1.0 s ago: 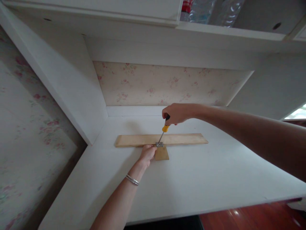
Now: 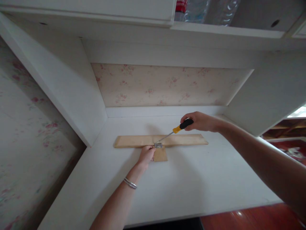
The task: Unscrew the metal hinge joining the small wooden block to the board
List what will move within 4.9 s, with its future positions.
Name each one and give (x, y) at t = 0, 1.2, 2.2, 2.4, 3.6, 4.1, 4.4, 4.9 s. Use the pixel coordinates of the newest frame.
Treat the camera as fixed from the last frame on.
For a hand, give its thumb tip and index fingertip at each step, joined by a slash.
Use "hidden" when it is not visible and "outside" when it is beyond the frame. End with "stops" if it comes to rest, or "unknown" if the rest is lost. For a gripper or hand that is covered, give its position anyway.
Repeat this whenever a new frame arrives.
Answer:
yellow and black screwdriver: (176, 130) (177, 160) (179, 163) (179, 163) (177, 164) (179, 163) (189, 143) (176, 121)
small metal screw: (155, 145) (154, 145) (129, 132) (120, 130) (115, 129) stops
left hand: (157, 149)/(156, 152) (153, 144)/(156, 143) (130, 131)/(128, 137) (121, 130)/(118, 134) (115, 128)/(113, 132) (137, 145)/(136, 147) (152, 151)/(152, 153) (157, 145)/(156, 151)
right hand: (186, 129)/(182, 125) (186, 168)/(185, 161) (188, 172)/(187, 164) (188, 172)/(188, 164) (188, 171)/(187, 165) (191, 168)/(192, 165) (202, 149)/(207, 147) (182, 115)/(191, 107)

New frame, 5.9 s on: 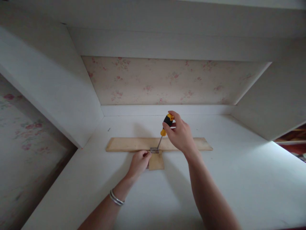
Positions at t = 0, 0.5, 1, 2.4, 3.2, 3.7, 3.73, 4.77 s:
right hand: (166, 124)/(167, 112) (159, 125)/(163, 114) (159, 125)/(162, 114) (160, 126)/(163, 115) (160, 127)/(162, 116) (159, 126)/(165, 114) (159, 126)/(165, 114) (159, 127)/(162, 113)

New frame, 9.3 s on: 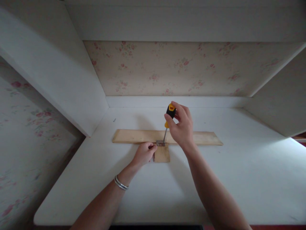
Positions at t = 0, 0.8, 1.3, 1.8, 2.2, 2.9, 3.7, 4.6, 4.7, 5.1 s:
small metal screw: (164, 142) (163, 143) (163, 142) (163, 142) (163, 142) (159, 145) stops
right hand: (169, 116)/(172, 103) (168, 117)/(173, 99) (166, 118)/(173, 100) (166, 117)/(173, 100) (165, 116)/(171, 103) (165, 104)/(175, 106) (162, 115)/(169, 112) (164, 116)/(169, 112) (166, 119)/(165, 111) (164, 121)/(165, 112)

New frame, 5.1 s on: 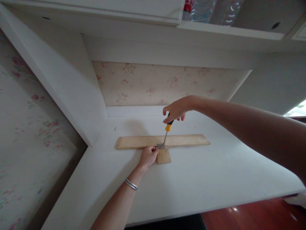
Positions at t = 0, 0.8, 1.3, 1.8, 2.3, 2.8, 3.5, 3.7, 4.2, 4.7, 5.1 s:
right hand: (167, 124)/(166, 118) (168, 124)/(168, 120) (167, 127)/(165, 120) (171, 129)/(165, 122) (167, 125)/(169, 122) (168, 128)/(165, 122) (164, 124)/(161, 119) (165, 125)/(165, 121) (167, 125)/(165, 120) stops

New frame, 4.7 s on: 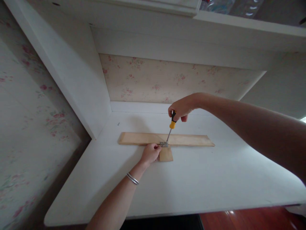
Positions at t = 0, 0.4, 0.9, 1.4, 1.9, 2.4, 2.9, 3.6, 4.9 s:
yellow and black screwdriver: (172, 125) (173, 125) (171, 124) (173, 125) (172, 124) (171, 125) (172, 125) (187, 122) (196, 147)
left hand: (161, 147)/(161, 151) (161, 147)/(161, 151) (161, 147)/(161, 151) (161, 147)/(161, 151) (161, 147)/(161, 152) (162, 147)/(161, 151) (161, 147)/(161, 151) (162, 147)/(161, 152) (172, 140)/(169, 142)
right hand: (173, 124)/(172, 119) (174, 125)/(170, 118) (170, 120)/(171, 117) (175, 124)/(172, 118) (171, 120)/(173, 117) (174, 124)/(168, 118) (171, 120)/(174, 119) (193, 120)/(191, 116) (205, 152)/(203, 149)

